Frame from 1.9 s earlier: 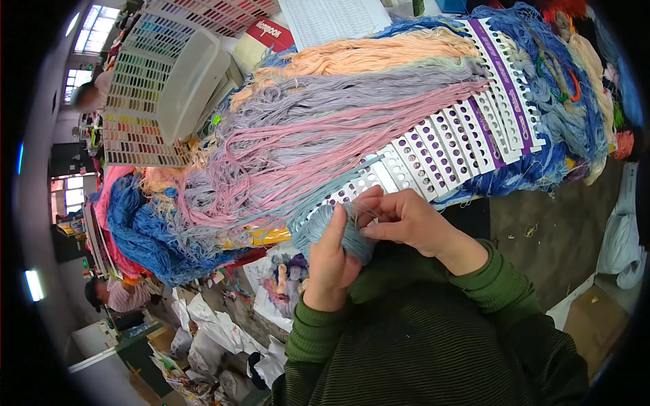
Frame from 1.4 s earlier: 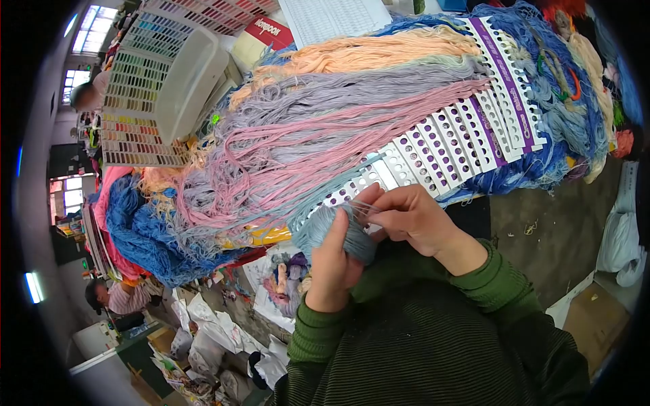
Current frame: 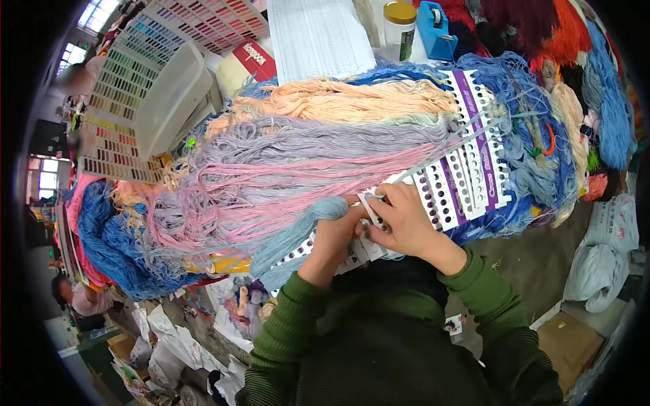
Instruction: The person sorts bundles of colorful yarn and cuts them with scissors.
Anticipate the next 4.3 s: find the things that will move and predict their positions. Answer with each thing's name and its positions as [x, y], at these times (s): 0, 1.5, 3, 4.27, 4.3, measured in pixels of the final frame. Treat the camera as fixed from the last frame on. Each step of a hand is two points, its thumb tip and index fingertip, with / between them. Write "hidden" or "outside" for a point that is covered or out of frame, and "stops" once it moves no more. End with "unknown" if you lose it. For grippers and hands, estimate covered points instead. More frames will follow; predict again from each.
light blue yarn bundle: [305, 223] [298, 276] [289, 276] [225, 290] [237, 289]
light blue yarn strands: hidden hidden [324, 264] [528, 120] [514, 124]
left hand: [369, 206]/[372, 209] [308, 258]/[336, 240] [315, 265]/[325, 248] [191, 278]/[198, 265] [209, 272]/[216, 258]
right hand: [377, 223]/[372, 199] [340, 268]/[337, 268] [338, 270]/[334, 271] [599, 105]/[599, 91] [568, 106]/[566, 94]

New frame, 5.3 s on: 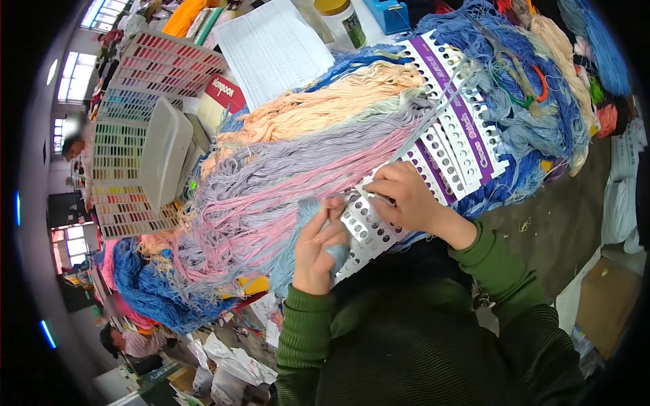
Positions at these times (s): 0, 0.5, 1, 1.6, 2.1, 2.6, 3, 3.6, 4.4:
light blue yarn bundle: [307, 228] [253, 280] [283, 308] [281, 326] [282, 326] [291, 285] [308, 228] [307, 236] [209, 330]
light blue yarn strands: [427, 122] [281, 231] hidden hidden hidden hidden hidden hidden hidden
light blue yarn strands: hidden hidden hidden [300, 311] [315, 315] [410, 130] [430, 130] [429, 127] hidden
left hand: [329, 204]/[335, 196] [206, 272]/[209, 271] [273, 294]/[303, 271] [282, 314]/[311, 290] [255, 307]/[271, 310] [274, 258]/[282, 247] [371, 190]/[375, 190] [348, 196]/[353, 185] [155, 349]/[151, 338]
right hand: [378, 202]/[374, 191] [372, 207]/[365, 184] [337, 275]/[338, 273] [308, 320]/[306, 319] [341, 308]/[335, 312] [426, 120]/[425, 114] [390, 202]/[384, 184] [392, 189]/[381, 184] [380, 200]/[366, 177]

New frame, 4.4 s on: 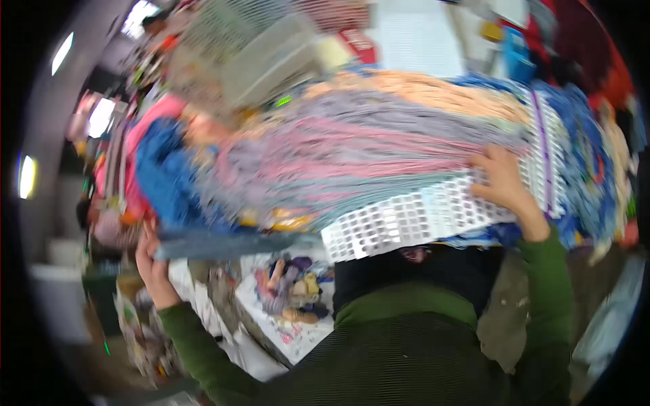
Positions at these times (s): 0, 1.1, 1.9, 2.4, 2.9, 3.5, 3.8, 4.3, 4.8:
light blue yarn bundle: [213, 245] [348, 255] [354, 256] [360, 254] [362, 255] [366, 251] [368, 251] [372, 247] [406, 200]
light blue yarn strands: hidden hidden hidden [392, 251] [394, 251] [397, 243] [400, 245] [429, 238] [575, 127]
left hand: [141, 234]/[144, 221] [339, 228]/[382, 227] [371, 248]/[392, 241] [376, 242]/[398, 235] [383, 245]/[400, 236] [385, 236]/[404, 230] [388, 235]/[407, 230] [378, 231]/[392, 235] [425, 177]/[440, 175]
right hand: [476, 189]/[472, 165] [392, 251]/[390, 249] [400, 258]/[392, 256] [404, 257]/[398, 256] [406, 255]/[398, 253] [407, 250]/[402, 249] [406, 248]/[402, 246] [446, 241]/[445, 238] [551, 137]/[549, 137]

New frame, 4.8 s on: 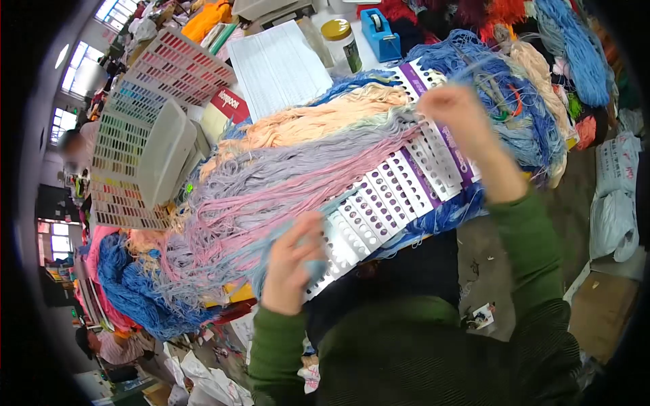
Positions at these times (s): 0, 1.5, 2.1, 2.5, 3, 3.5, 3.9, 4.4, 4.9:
light blue yarn bundle: [289, 254] [221, 296] [305, 277] [305, 279] [295, 282] [300, 242] [329, 202] [330, 195] [232, 276]
light blue yarn strands: [447, 81] hidden hidden hidden hidden hidden [421, 136] hidden hidden
light blue yarn strands: hidden hidden hidden [330, 257] [340, 253] [459, 84] [438, 117] [442, 120] [263, 227]
left hand: [299, 224]/[313, 214] [172, 289]/[177, 278] [294, 258]/[328, 244] [313, 262]/[332, 248] [286, 264]/[298, 262] [305, 213]/[317, 201] [387, 172]/[391, 171] [367, 173]/[377, 166] [176, 260]/[178, 252]
right hand: [420, 111]/[419, 110] [386, 189]/[379, 162] [336, 265]/[331, 268] [348, 259]/[340, 264] [365, 238]/[366, 244] [426, 115]/[425, 113] [401, 188]/[397, 166] [406, 167]/[401, 164] [396, 183]/[392, 161]

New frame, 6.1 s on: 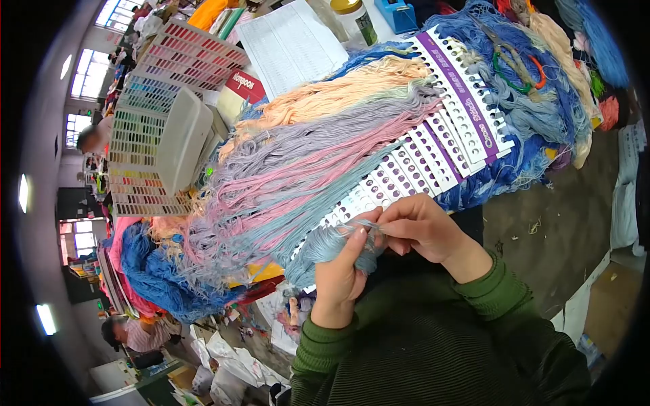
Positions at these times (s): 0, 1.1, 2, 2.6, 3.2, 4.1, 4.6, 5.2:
light blue yarn bundle: [330, 249] [358, 172] [351, 211] [344, 225] [345, 235] [340, 237] [263, 275] [344, 143]
light blue yarn strands: [370, 225] [461, 93] [455, 105] hidden hidden hidden hidden hidden
light blue yarn strands: hidden hidden hidden hidden [377, 214] [401, 204] [458, 114] [421, 120]
left hand: [359, 230]/[371, 218] [418, 142]/[425, 143] [332, 161]/[337, 162] [324, 198]/[361, 188] [365, 204]/[396, 189] [330, 213]/[352, 212] [239, 266]/[239, 253] [376, 130]/[381, 134]
right hand: [388, 226]/[381, 233] [432, 144]/[431, 129] [431, 152]/[428, 123] [408, 189]/[410, 183] [391, 216]/[384, 218] [431, 202]/[428, 200] [578, 50]/[574, 42] unknown

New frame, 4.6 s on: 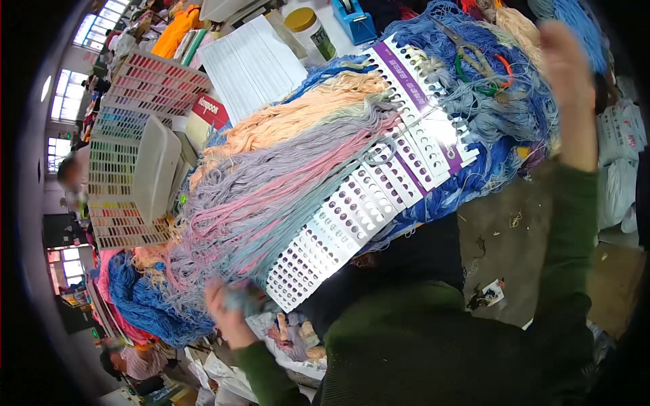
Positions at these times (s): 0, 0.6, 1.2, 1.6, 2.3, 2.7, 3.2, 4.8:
light blue yarn bundle: [242, 299] [301, 169] [308, 171] [332, 174] [326, 186] [231, 253] [271, 295] [290, 249]
light blue yarn strands: [416, 127] [375, 140] [464, 86] [456, 93] [450, 106] [275, 193] hidden hidden
left hand: [218, 293]/[216, 280] [333, 153]/[338, 156] [341, 161]/[346, 168] [393, 144]/[395, 151] [376, 155]/[379, 154] [174, 255]/[169, 242] [251, 281]/[272, 265] [277, 212]/[289, 200]

